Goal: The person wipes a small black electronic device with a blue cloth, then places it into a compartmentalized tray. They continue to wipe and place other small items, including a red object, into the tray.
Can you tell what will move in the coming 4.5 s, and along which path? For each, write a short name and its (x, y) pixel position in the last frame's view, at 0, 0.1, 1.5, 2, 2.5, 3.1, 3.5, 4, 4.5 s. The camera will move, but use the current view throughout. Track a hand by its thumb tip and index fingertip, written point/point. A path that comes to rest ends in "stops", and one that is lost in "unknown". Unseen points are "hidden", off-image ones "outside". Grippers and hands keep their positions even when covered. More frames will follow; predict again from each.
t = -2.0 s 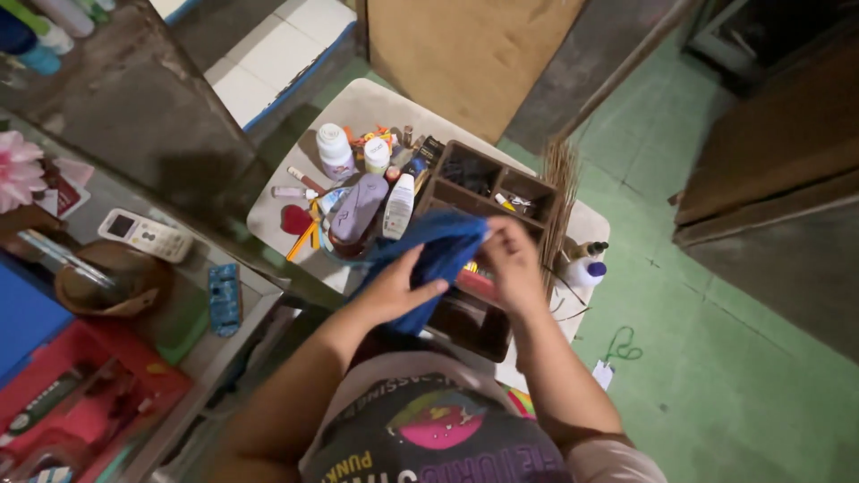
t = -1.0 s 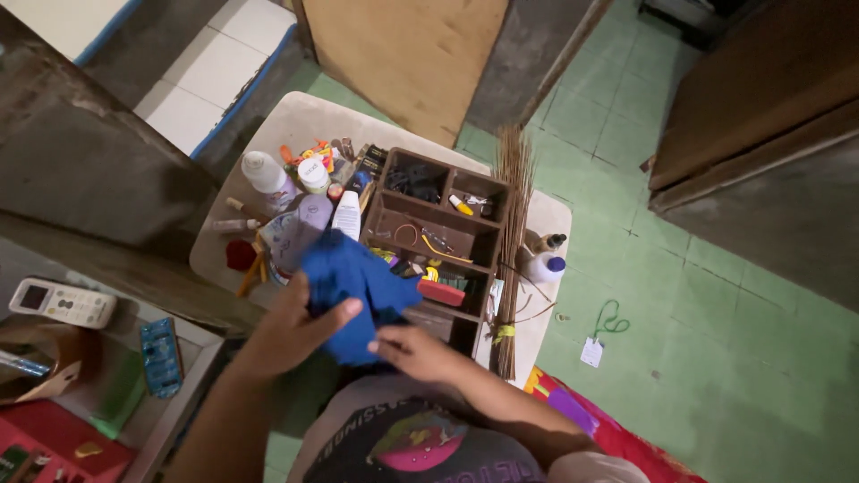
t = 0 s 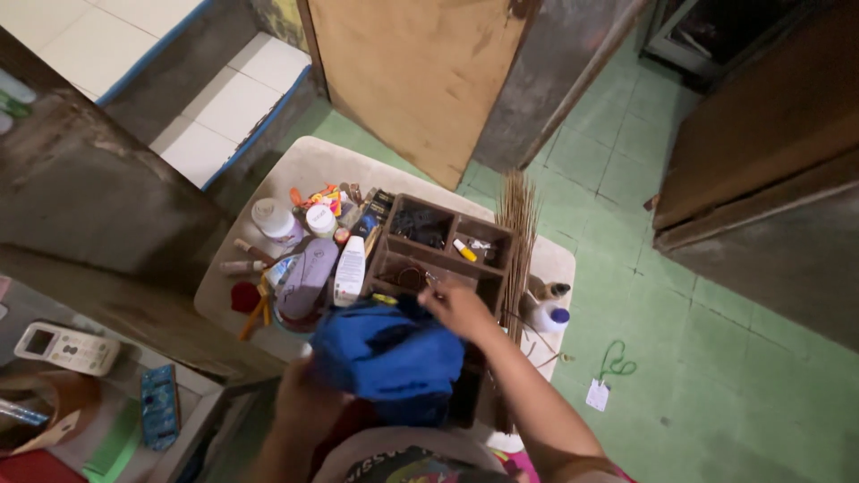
blue cloth: (389, 356) (391, 361) (416, 348) (412, 396) (396, 404) (398, 408) (397, 407) (377, 388) (405, 382)
bundled black cable: (423, 225) (423, 225) (466, 257) (447, 316) (472, 342) (458, 316) (407, 353) (346, 328) (352, 322)
left hand: (346, 386)/(341, 369) (351, 390)/(344, 372) (414, 298)/(401, 285) (427, 367)/(424, 334) (384, 357)/(397, 341) (401, 372)/(412, 372) (392, 357)/(405, 349) (350, 350)/(366, 336) (355, 352)/(359, 348)
right hand: (421, 297)/(423, 288) (422, 271)/(422, 261) (478, 267)/(484, 255) (458, 329)/(466, 297) (489, 330)/(477, 317) (467, 336)/(473, 305) (414, 371)/(418, 339) (419, 390)/(414, 370) (481, 339)/(466, 323)

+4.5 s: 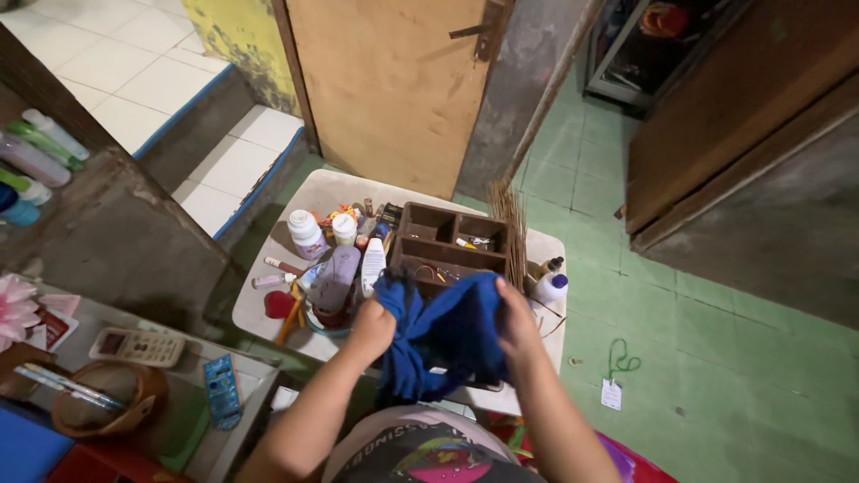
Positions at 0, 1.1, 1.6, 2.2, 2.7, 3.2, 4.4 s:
blue cloth: (440, 329) (426, 349) (422, 359) (440, 341) (420, 347) (439, 343) (435, 349)
bundled black cable: (391, 280) (431, 285) (423, 295) (420, 292) (428, 280) (429, 280) (470, 278)
left hand: (396, 306)/(397, 305) (418, 306)/(419, 287) (416, 303)/(423, 300) (402, 287)/(408, 284) (407, 285)/(418, 283) (415, 307)/(417, 305) (441, 318)/(439, 302)
right hand: (499, 282)/(483, 276) (438, 298)/(440, 291) (438, 312)/(442, 303) (507, 277)/(489, 286) (445, 336)/(440, 324) (452, 312)/(482, 251) (468, 285)/(462, 293)

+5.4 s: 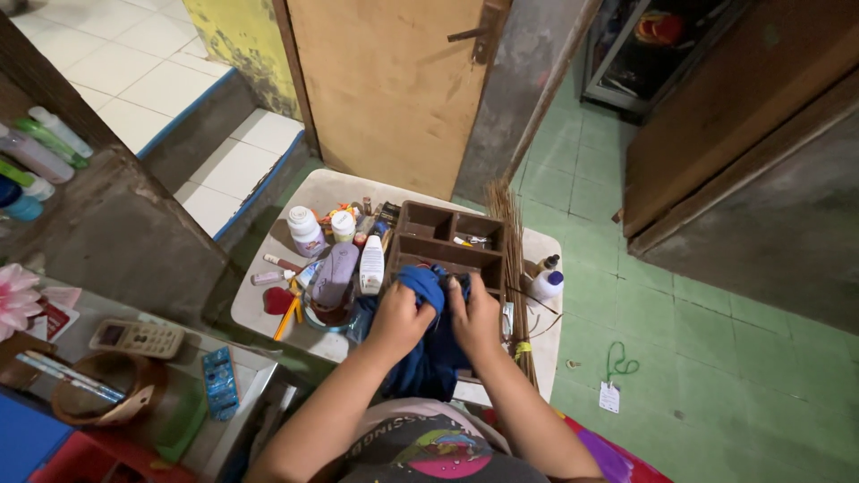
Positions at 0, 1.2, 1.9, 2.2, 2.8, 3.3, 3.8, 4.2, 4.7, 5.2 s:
bundled black cable: (456, 283) hidden hidden hidden (426, 276) hidden hidden hidden hidden (422, 281)
left hand: (433, 298)/(424, 294) (423, 294)/(426, 284) (412, 294)/(414, 289) (417, 289)/(415, 288) (412, 288)/(419, 276) (418, 297)/(425, 277) (417, 304)/(426, 297) (419, 297)/(421, 297) (407, 287)/(415, 276) (404, 283)/(412, 281)
right hand: (454, 283)/(455, 282) (458, 293)/(450, 260) (488, 267)/(476, 279) (464, 303)/(466, 278) (439, 306)/(441, 277) (444, 304)/(442, 282) (441, 295)/(433, 272) (442, 296)/(435, 273) (444, 311)/(452, 277) (432, 316)/(434, 282)

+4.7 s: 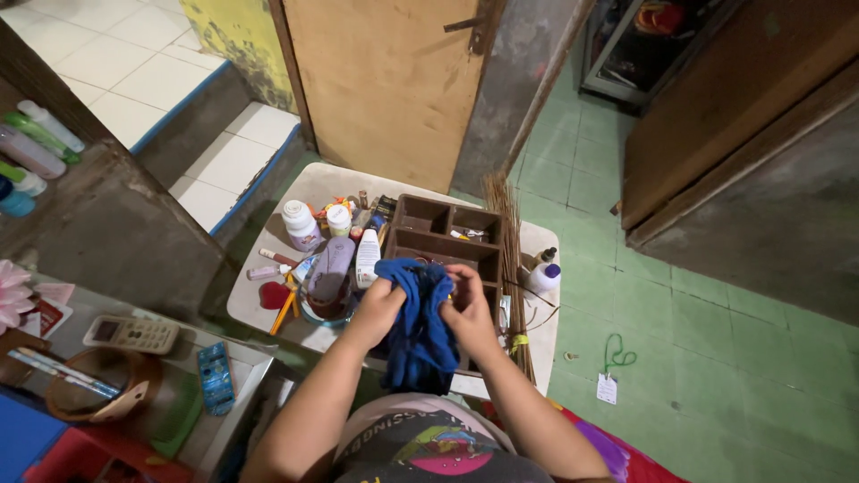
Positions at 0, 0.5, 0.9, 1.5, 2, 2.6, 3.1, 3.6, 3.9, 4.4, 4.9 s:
bundled black cable: hidden (420, 273) (433, 268) (445, 265) (409, 256) (445, 269) (452, 265) (460, 269) (458, 266) (455, 273) (459, 282)
left hand: (405, 280)/(413, 268) (402, 276)/(410, 273) (409, 285)/(414, 275) (415, 298)/(419, 292) (403, 281)/(406, 283) (419, 306)/(418, 297) (418, 292)/(416, 294) (407, 286)/(408, 288) (425, 304)/(425, 292) (427, 299)/(425, 284) (423, 290)/(429, 284)
right hand: (443, 304)/(450, 270) (430, 309)/(432, 275) (459, 290)/(453, 267) (462, 290)/(460, 268) (459, 288)/(456, 271) (436, 274)/(432, 271) (444, 266)/(429, 269) (465, 264)/(453, 253) (459, 267)/(449, 253) (448, 281)/(447, 267) (456, 266)/(456, 255)

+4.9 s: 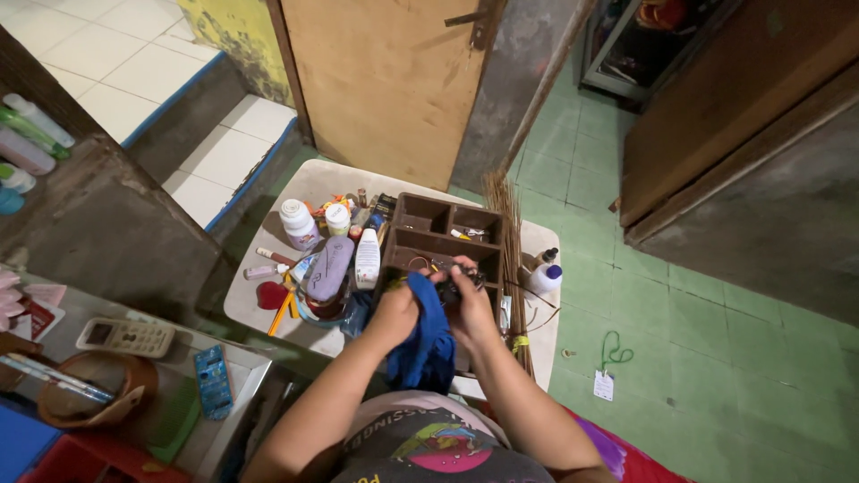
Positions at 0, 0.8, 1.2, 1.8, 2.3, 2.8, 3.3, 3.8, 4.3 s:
blue cloth: (424, 338) (430, 337) (433, 328) (429, 329) (431, 330) (423, 327) (418, 328) (419, 328) (424, 317)
bundled black cable: (458, 283) (462, 273) (493, 263) (494, 274) (479, 280) (495, 274) (457, 299) (498, 274) (487, 263)
left hand: (422, 291)/(428, 285) (425, 321)/(427, 315) (424, 323)/(421, 325) (427, 305)/(435, 288) (433, 306)/(441, 287) (409, 296)/(415, 283) (413, 282)/(420, 284) (414, 293)/(415, 291) (419, 315)/(411, 276)
right hand: (454, 268)/(455, 256) (482, 235)/(469, 245) (513, 232)/(504, 242) (511, 250)/(512, 249) (496, 255)/(499, 253) (500, 246)/(503, 239) (433, 316)/(434, 283) (496, 251)/(491, 234) (480, 245)/(493, 231)

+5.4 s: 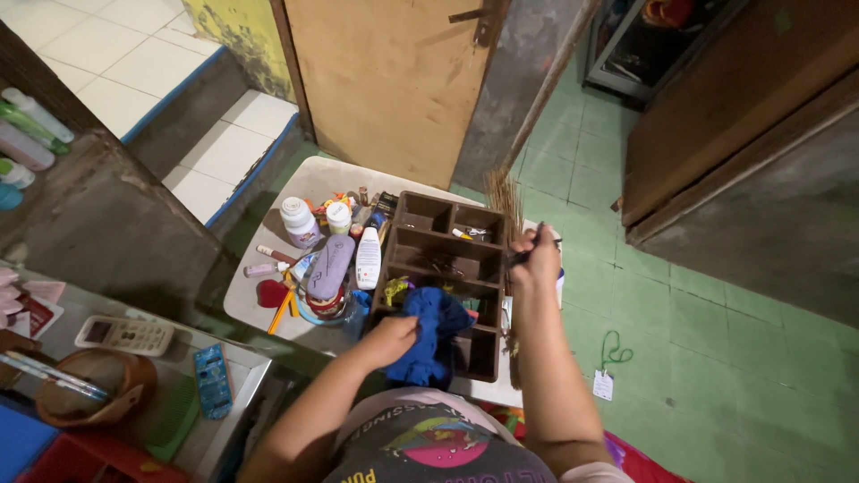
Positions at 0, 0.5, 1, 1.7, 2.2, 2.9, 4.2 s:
blue cloth: (427, 333) (422, 334) (417, 333) (414, 343) (414, 343) (424, 333) (408, 325)
bundled black cable: (525, 254) (540, 255) (469, 285) (427, 310) (436, 313) (480, 287) (467, 310)
left hand: (415, 335)/(426, 329) (401, 331)/(413, 323) (401, 309)/(407, 310) (409, 307)/(410, 308) (410, 313)/(414, 302) (414, 321)/(420, 305) (435, 295)/(437, 287)
right hand: (546, 228)/(536, 232) (571, 239)/(559, 241) (452, 287)/(452, 274) (423, 322)/(430, 302) (429, 322)/(430, 308) (468, 268)/(465, 271) (473, 273)/(460, 268)

